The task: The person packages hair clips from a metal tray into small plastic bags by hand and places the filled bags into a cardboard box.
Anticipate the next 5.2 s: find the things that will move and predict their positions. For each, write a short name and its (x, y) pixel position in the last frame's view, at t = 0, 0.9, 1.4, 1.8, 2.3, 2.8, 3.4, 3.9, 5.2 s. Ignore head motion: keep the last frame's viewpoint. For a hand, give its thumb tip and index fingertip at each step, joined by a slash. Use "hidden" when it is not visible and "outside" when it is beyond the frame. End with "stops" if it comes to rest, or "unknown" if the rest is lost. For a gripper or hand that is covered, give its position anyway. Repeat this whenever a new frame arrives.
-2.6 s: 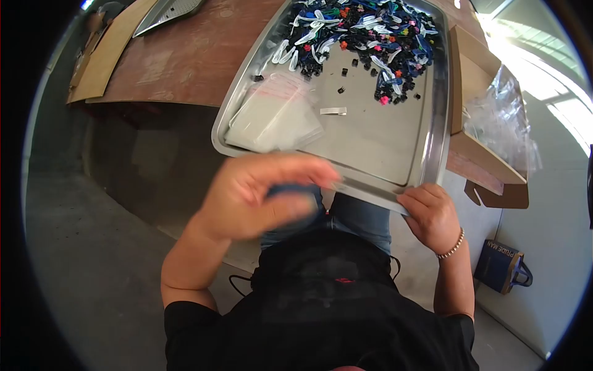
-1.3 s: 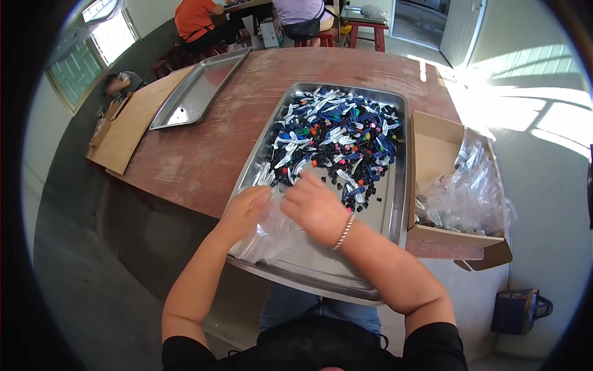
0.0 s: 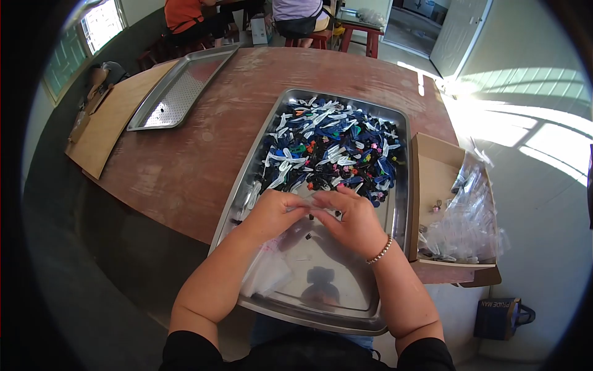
small clear plastic bag: (304, 202) (296, 206) (292, 203) (284, 186) (285, 187) (290, 196) (300, 207) (300, 205) (290, 183)
bunch of small black claw clips: hidden hidden hidden (330, 198) (318, 212) (324, 194) (309, 200) hidden hidden
left hand: (306, 213)/(309, 209) (296, 225)/(311, 190) (293, 215)/(298, 195) (279, 198)/(281, 177) (280, 199)/(281, 181) (288, 209)/(291, 187) (298, 222)/(309, 197) (296, 216)/(304, 191) (289, 198)/(289, 176)
right hand: (321, 208)/(321, 202) (306, 226)/(290, 215) (308, 225)/(294, 211) (334, 202)/(334, 190) (322, 218)/(314, 207) (326, 202)/(322, 190) (314, 211)/(310, 201) (330, 198)/(326, 186) (337, 209)/(338, 202)

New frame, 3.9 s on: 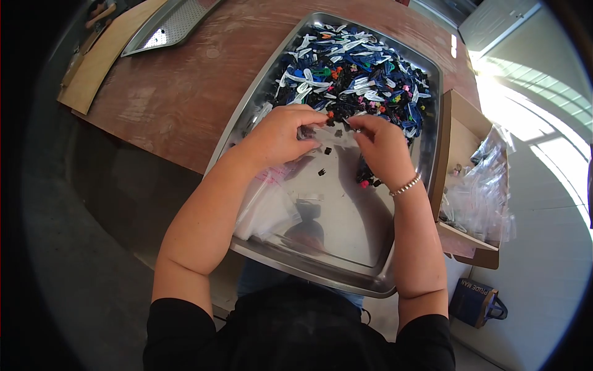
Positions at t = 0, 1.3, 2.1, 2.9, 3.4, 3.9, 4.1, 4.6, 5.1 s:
small clear plastic bag: (320, 134) (312, 106) (322, 116) (323, 117) (322, 119) (319, 121) (319, 124) (329, 132) (327, 139)
dark snap hair clip: hidden hidden hidden hidden (357, 154) (358, 140) (362, 126) (329, 135) (328, 146)
left hand: (313, 146)/(327, 119) (307, 124)/(311, 99) (311, 130)/(314, 107) (313, 130)/(316, 109) (313, 133)/(316, 112) (312, 133)/(315, 111) (312, 137)/(316, 114) (322, 146)/(329, 124) (318, 158)/(348, 133)
right hand: (356, 131)/(353, 117) (361, 146)/(362, 139) (385, 154)/(383, 149) (361, 161)/(365, 156) (367, 157)/(365, 150) (364, 146)/(362, 138) (363, 130)/(364, 123) (360, 122)/(355, 109) (336, 145)/(345, 95)

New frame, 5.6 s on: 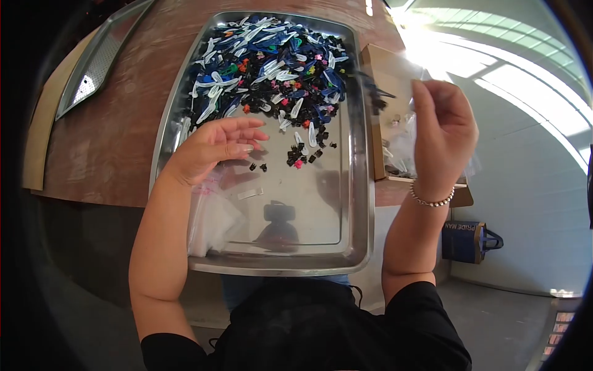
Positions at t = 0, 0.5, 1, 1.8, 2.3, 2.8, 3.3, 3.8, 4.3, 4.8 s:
small clear plastic bag: (389, 93) (425, 99) (421, 94) (408, 99) stops
small clear plastic bag: hidden hidden hidden hidden hidden hidden hidden (209, 212) (208, 213) (211, 196)
dark snap hair clip: (382, 92) (421, 98) (412, 92) hidden hidden hidden hidden hidden hidden hidden
left hand: (248, 149)/(261, 123) (251, 157)/(263, 130) (254, 160)/(264, 134) (203, 102)/(210, 101) (213, 105)/(219, 104) (237, 137)/(237, 133) (246, 151)/(245, 150) (248, 176)/(243, 181) (252, 187)/(236, 200) (243, 188)/(243, 193)
right hand: (411, 86)/(414, 84) (440, 90)/(443, 94) (435, 87)/(435, 90) (253, 178)/(242, 164) (218, 209)/(216, 205) (233, 210)/(228, 206) (227, 224)/(223, 217) (232, 235)/(233, 233) (226, 234)/(216, 232) (218, 179)/(202, 176)

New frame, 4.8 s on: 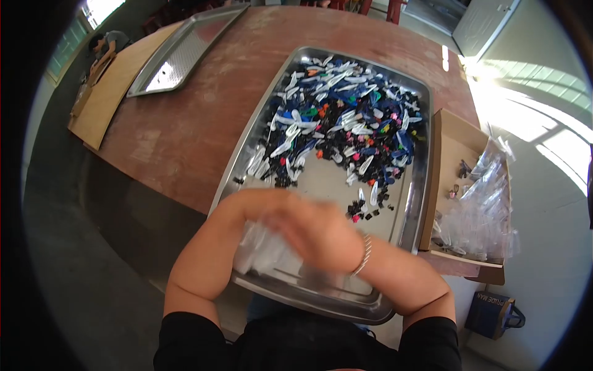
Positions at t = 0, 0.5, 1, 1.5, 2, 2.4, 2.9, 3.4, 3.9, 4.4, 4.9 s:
small clear plastic bag: (273, 237) (282, 172) (290, 151) (302, 173) (311, 165) (319, 164) (321, 171) (308, 180) (305, 198) (295, 184) (268, 131)
left hand: (301, 230)/(300, 233) (274, 130)/(303, 136) (293, 151)/(302, 154) (306, 174)/(307, 172) (303, 174)/(299, 175) (301, 172)/(305, 168) (301, 172)/(312, 161) (301, 188)/(324, 148) (306, 222)/(332, 182) (300, 193)/(311, 170) (276, 154)/(274, 133)
right hand: (283, 223)/(270, 218) (303, 193)/(297, 188) (332, 170)/(313, 151) (313, 171)/(312, 155) (310, 173)/(312, 169) (311, 185)/(308, 175) (319, 192)/(309, 181) (321, 204)/(302, 181) (303, 220)/(300, 202) (315, 206)/(303, 185) (303, 208)/(302, 186)

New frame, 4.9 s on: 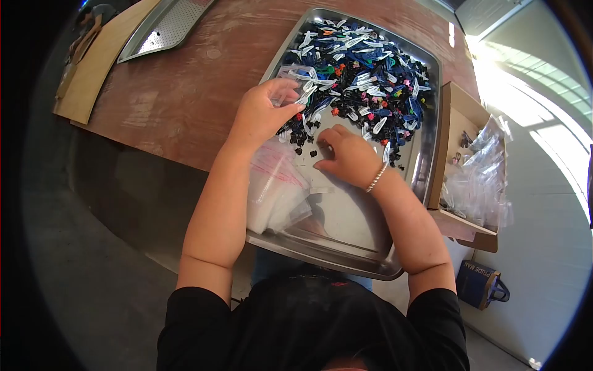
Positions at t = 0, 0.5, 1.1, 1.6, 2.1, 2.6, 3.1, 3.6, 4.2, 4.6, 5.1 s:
small clear plastic bag: (291, 85) (302, 95) (317, 122) (325, 123) (307, 101) (309, 97) (327, 115) (333, 117) (319, 101) (323, 101) (331, 124)
bunch of small black claw clips: (327, 148) (302, 146) (345, 110) (340, 114) hidden hidden hidden hidden hidden hidden hidden
bunch of small black claw clips: hidden hidden hidden hidden (360, 148) (337, 164) (356, 119) hidden hidden hidden hidden
white snap hair clip: hidden hidden hidden hidden hidden hidden hidden hidden (361, 135) (364, 128) (341, 119)
left hand: (299, 109)/(296, 88) (305, 116)/(303, 96) (317, 137)/(324, 113) (334, 154)/(336, 139) (324, 118)/(328, 96) (319, 111)/(332, 99) (331, 135)/(338, 116) (335, 142)/(346, 130) (328, 121)/(334, 111) (327, 122)/(332, 112) (333, 148)/(342, 131)
right hand: (321, 164)/(320, 142) (302, 154)/(302, 142) (341, 121)/(345, 103) (349, 117)/(351, 102) (364, 152)/(363, 143) (341, 169)/(336, 162) (354, 128)/(358, 113) (370, 112)/(365, 102) (368, 141)/(370, 137) (373, 133)/(371, 130) (356, 124)/(353, 112)

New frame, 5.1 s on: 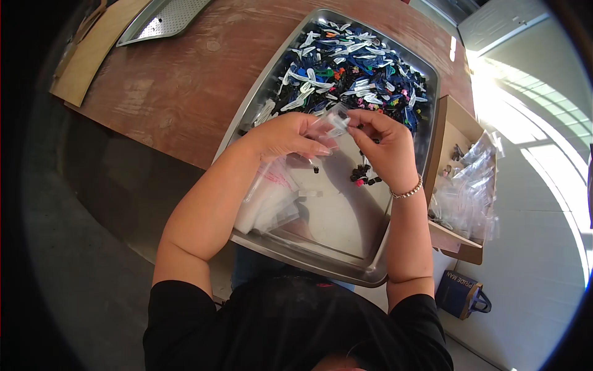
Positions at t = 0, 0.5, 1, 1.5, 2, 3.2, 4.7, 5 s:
small clear plastic bag: (326, 128) (332, 126) (474, 142) (476, 157) (465, 161) stops
small clear plastic bag: hidden hidden hidden hidden (266, 197) (320, 126) (330, 133) (327, 132)
left hand: (327, 152)/(337, 136) (333, 149)/(346, 142) (333, 148)/(340, 138) (329, 137)/(332, 130) (313, 113)/(317, 111) (312, 105)/(325, 126) (320, 139)/(318, 138) (319, 144)/(320, 138)
right hand: (352, 131)/(350, 118) (348, 135)/(349, 124) (496, 139)/(496, 141) (490, 159)/(493, 160) (283, 201)/(273, 188) (346, 131)/(343, 133) (342, 133)/(348, 131) (337, 134)/(339, 127)

